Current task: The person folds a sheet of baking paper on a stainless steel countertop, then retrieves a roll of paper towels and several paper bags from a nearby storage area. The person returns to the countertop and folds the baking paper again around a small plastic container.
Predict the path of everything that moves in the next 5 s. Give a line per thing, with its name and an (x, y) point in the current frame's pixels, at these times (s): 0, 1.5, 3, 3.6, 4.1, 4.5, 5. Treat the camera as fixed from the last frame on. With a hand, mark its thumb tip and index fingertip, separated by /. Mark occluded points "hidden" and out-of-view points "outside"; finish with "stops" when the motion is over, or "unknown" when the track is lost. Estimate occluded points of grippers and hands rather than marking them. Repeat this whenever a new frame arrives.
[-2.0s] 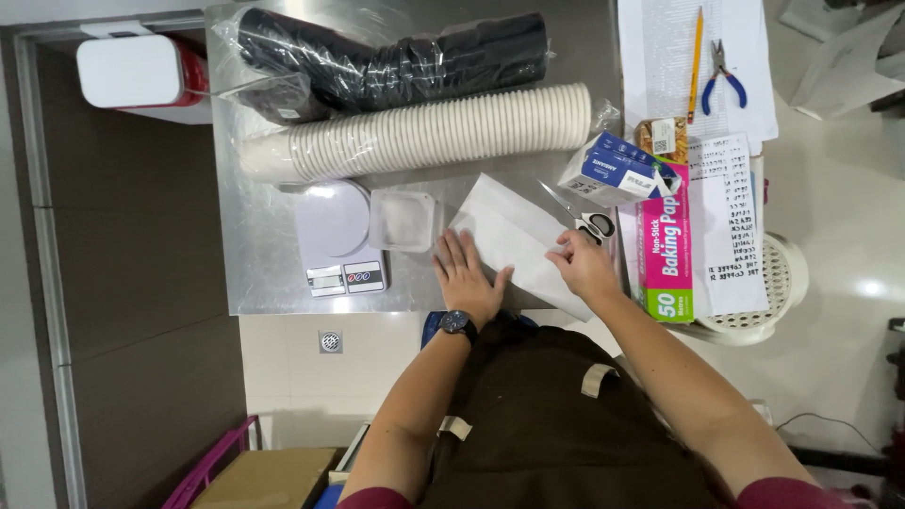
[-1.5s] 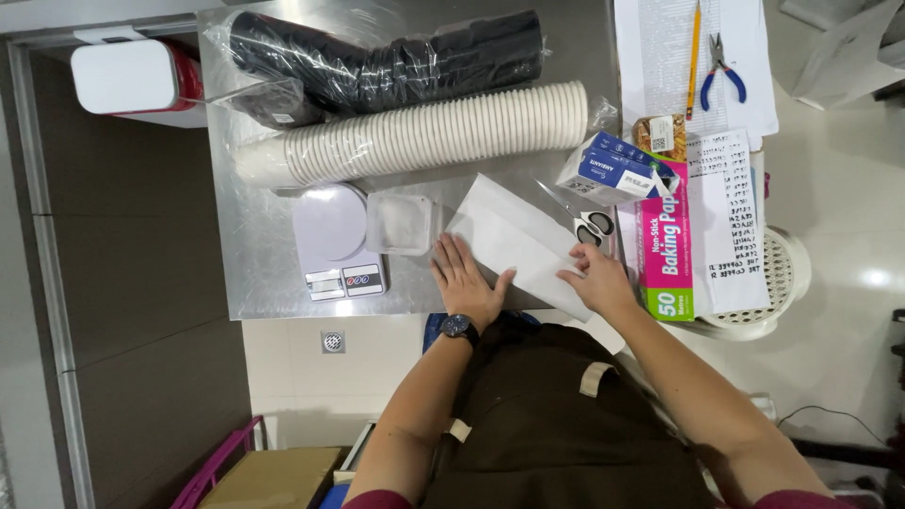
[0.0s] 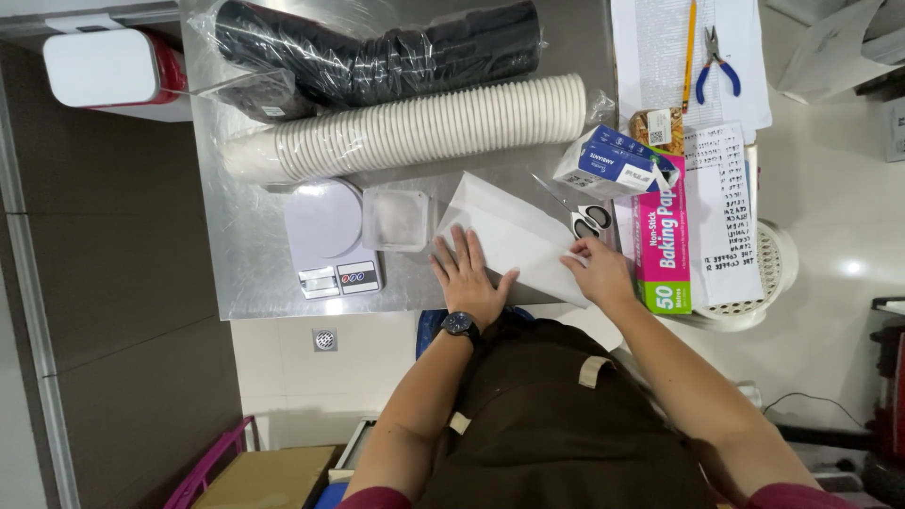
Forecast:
left hand: (518, 273)/(468, 231) (530, 272)/(469, 230) (500, 289)/(498, 255) (459, 296)/(469, 265) (438, 298)/(438, 263) (514, 307)/(521, 273) (482, 310)/(490, 273)
right hand: (564, 259)/(573, 252) (540, 295)/(524, 271) (582, 318)/(580, 281) (572, 317)/(574, 284) (589, 320)/(601, 286) (561, 302)/(550, 278) (565, 302)/(562, 281)

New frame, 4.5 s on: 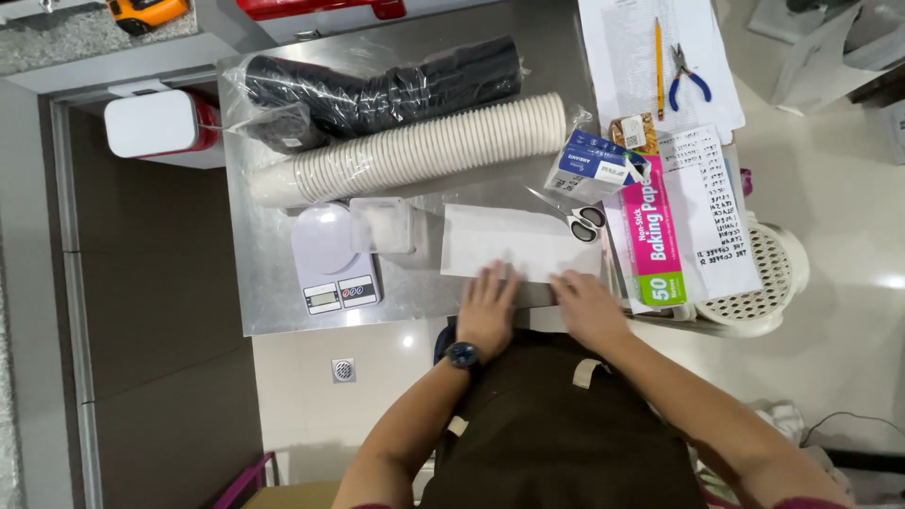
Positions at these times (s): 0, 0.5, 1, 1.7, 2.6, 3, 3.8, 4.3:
large sheet of white baking paper: (518, 243) (519, 242) (516, 244) (517, 248) (493, 260) (501, 265) (488, 274) (486, 273)
left hand: (513, 305)/(518, 272) (484, 311)/(490, 276) (444, 300)/(436, 272) (464, 333)/(434, 293) (450, 245)/(430, 212) (477, 252)/(485, 219) (490, 232)/(503, 208) (487, 234)/(499, 208)
right hand: (560, 300)/(547, 278) (564, 300)/(560, 280) (580, 307)/(584, 283) (477, 271)/(481, 228) (519, 228)/(521, 230) (530, 240)/(539, 238) (543, 221)/(549, 226) (547, 223)/(548, 229)

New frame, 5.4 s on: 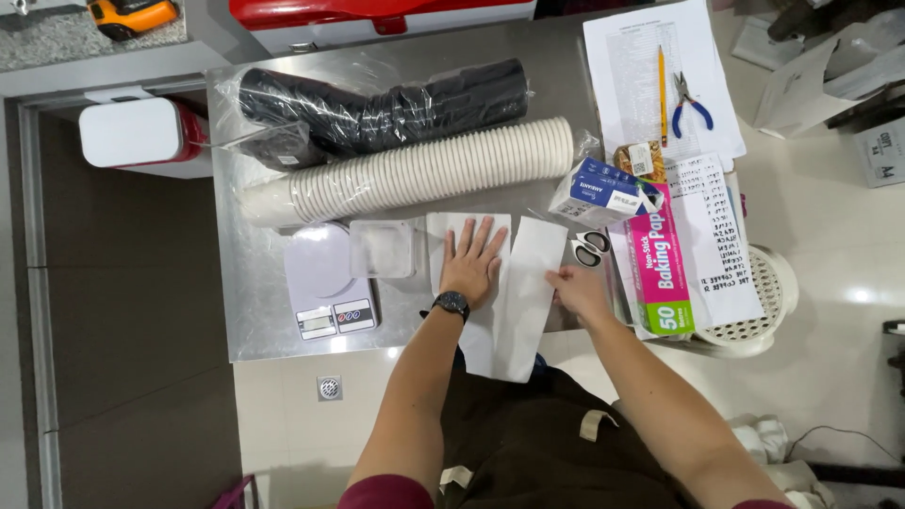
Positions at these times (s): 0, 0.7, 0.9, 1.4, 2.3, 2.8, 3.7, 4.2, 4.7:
large sheet of white baking paper: (470, 283) (458, 261) stops
narrow strip of white baking paper: (529, 294) (525, 279) (533, 278) (540, 277) (580, 295) (515, 295) (497, 270) (574, 295) (577, 309)
small clear plastic container: (382, 247) (382, 247) (382, 247) (382, 247) (382, 247) (382, 247) (390, 253) (479, 285) (483, 285)
left hand: (500, 258)/(506, 230) (492, 295)/(495, 262) (490, 289)/(494, 257) (498, 314)/(497, 282) (496, 302)/(493, 269) (468, 300)/(475, 279) (369, 303)/(371, 221) (448, 316)/(471, 252) (470, 323)/(478, 257)
right hand: (547, 272)/(555, 277) (539, 282)/(549, 279) (552, 282)/(560, 281) (546, 299)/(553, 300) (583, 331)/(584, 318) (539, 362)/(544, 356) (520, 296)/(520, 285) (600, 302)/(612, 288) (587, 309)/(596, 290)

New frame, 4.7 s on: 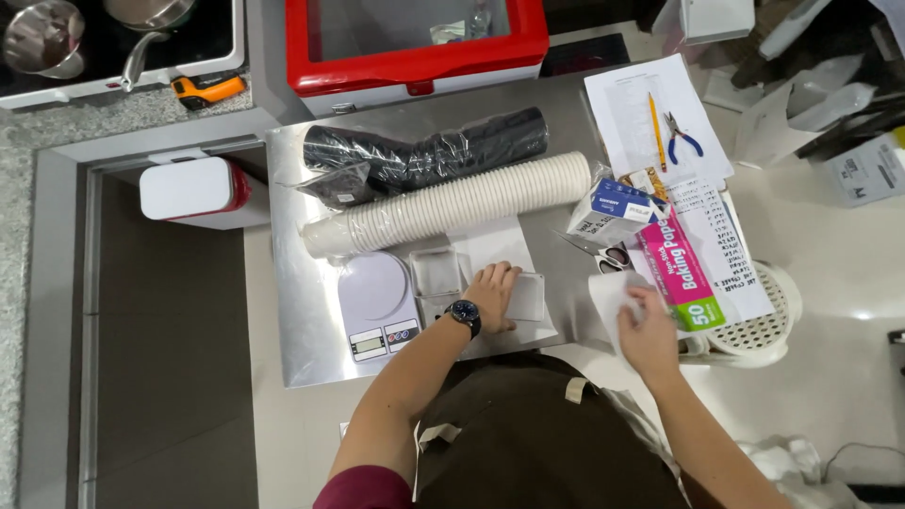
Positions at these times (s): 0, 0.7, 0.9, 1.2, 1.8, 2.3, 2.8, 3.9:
narrow strip of white baking paper: (614, 305) (612, 322) (625, 322) (643, 337) (555, 330) (532, 308) (524, 302) (525, 292)
left hand: (515, 330)/(517, 270) (470, 269)/(406, 256) (476, 269)/(414, 261) (539, 305)/(511, 273) (537, 340)/(527, 346) (524, 345)/(511, 345) (528, 347)/(500, 343) (557, 347)/(540, 310)
right hand: (623, 304)/(628, 288) (614, 318)/(619, 304) (621, 319)/(623, 305) (622, 336)/(612, 316) (584, 304)/(580, 286) (528, 240)/(522, 236) (512, 236)/(506, 234) (551, 265)/(539, 259)

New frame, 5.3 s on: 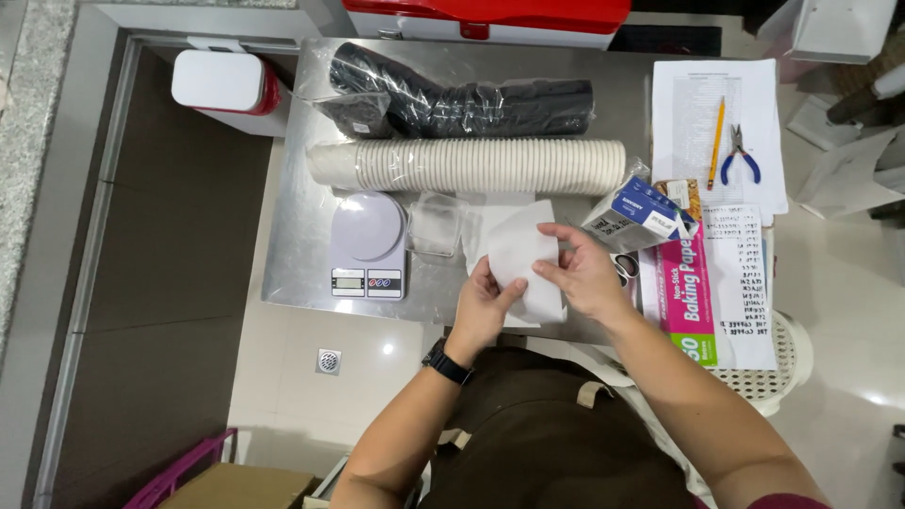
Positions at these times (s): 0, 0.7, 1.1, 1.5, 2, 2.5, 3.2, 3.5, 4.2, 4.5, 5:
narrow strip of white baking paper: (526, 263) (533, 297) (518, 283) (515, 275) (516, 274) (520, 270) (510, 278) (499, 270) (527, 289) (518, 280) (524, 287)
left hand: (528, 281)/(513, 250) (531, 300)/(516, 270) (504, 335)/(493, 327) (509, 334)/(510, 298) (535, 335)/(526, 292) (533, 341)/(535, 305) (500, 287)/(481, 278) (518, 285)/(477, 279) (499, 280)/(495, 288) (489, 282)/(486, 293) (473, 297)/(452, 295)
right hand: (533, 269)/(541, 225) (547, 263)/(537, 238) (541, 241)/(529, 223) (535, 242)/(525, 224) (536, 233)/(527, 215) (526, 306)/(504, 290) (523, 299)/(540, 265) (521, 318)/(534, 246) (563, 292)/(563, 262) (563, 285)/(559, 275) (551, 321)/(535, 291)

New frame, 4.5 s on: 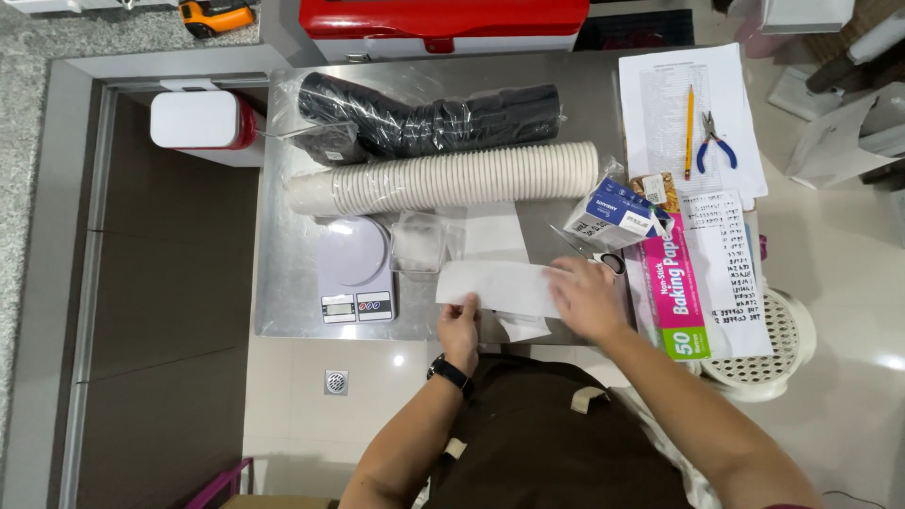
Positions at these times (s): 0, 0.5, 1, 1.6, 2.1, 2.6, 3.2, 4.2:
narrow strip of white baking paper: (506, 288) (513, 294) (515, 290) (519, 291) (516, 291) (516, 292) (516, 295) (530, 292)
left hand: (478, 294)/(476, 305) (463, 310)/(443, 309) (478, 314)/(511, 301) (484, 305)/(503, 300) (484, 305)/(498, 304) (479, 308)/(488, 303) (482, 323)/(489, 308) (496, 330)/(504, 305)
right hand: (552, 289)/(547, 279) (544, 326)/(525, 298) (547, 322)/(520, 307) (544, 317)/(524, 305) (526, 322)/(511, 309) (523, 338)/(525, 321) (521, 351)/(526, 319) (515, 341)/(516, 314)

